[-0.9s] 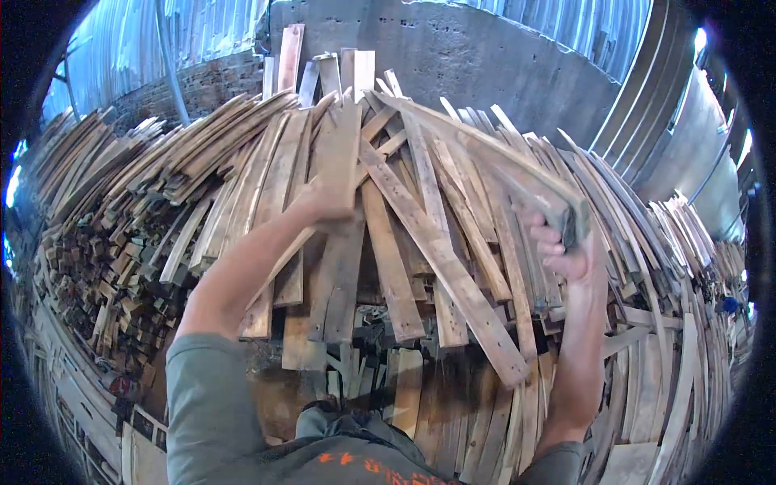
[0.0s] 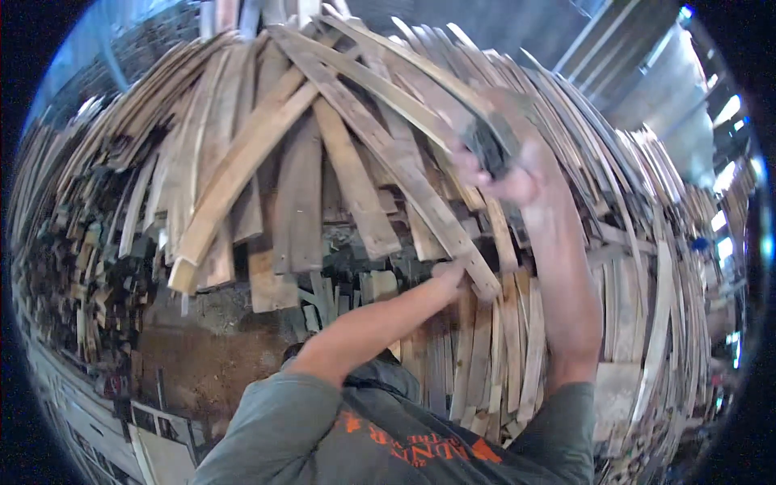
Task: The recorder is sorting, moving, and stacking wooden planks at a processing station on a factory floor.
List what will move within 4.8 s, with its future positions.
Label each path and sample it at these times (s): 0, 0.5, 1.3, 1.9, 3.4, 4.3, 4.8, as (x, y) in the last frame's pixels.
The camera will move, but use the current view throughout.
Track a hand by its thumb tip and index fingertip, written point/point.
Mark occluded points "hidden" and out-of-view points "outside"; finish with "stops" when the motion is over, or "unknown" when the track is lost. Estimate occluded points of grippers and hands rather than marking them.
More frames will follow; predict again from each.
bunch of long tan wooden planks: (424, 82) (461, 105) (399, 150) (323, 186) (103, 202) (95, 181) (126, 211)
brown plank with nail holes: (390, 158) (403, 168) (330, 163) (157, 229) (67, 191) (64, 176) (98, 198)
left hand: (472, 255)/(471, 261) (474, 268)/(467, 268) (408, 263)/(398, 273) (299, 262)/(308, 273) (107, 224)/(127, 229) (100, 173)/(106, 169) (108, 209)/(116, 222)
right hand: (495, 88)/(451, 117) (525, 134)/(491, 151) (458, 301)/(461, 268) (365, 306)/(362, 272) (67, 288)/(96, 283) (52, 327)/(84, 330) (78, 357)/(104, 369)

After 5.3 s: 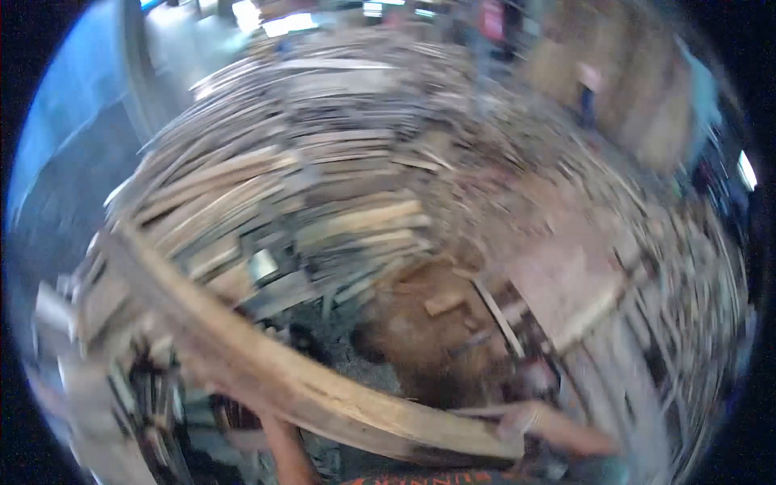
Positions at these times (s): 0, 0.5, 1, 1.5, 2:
bunch of long tan wooden planks: (273, 364) (353, 390) (353, 338) (405, 359) (499, 402)
brown plank with nail holes: (261, 388) (336, 414) (337, 364) (401, 390) (486, 421)
left hand: (256, 336)/(278, 317) (254, 324)/(287, 302) (236, 332)/(268, 300) (303, 287)/(331, 263) (373, 356)/(375, 312)
right hand: (497, 440)/(456, 421) (534, 453)/(517, 395) (525, 391)/(530, 351) (521, 395)/(525, 372) (588, 452)/(602, 430)

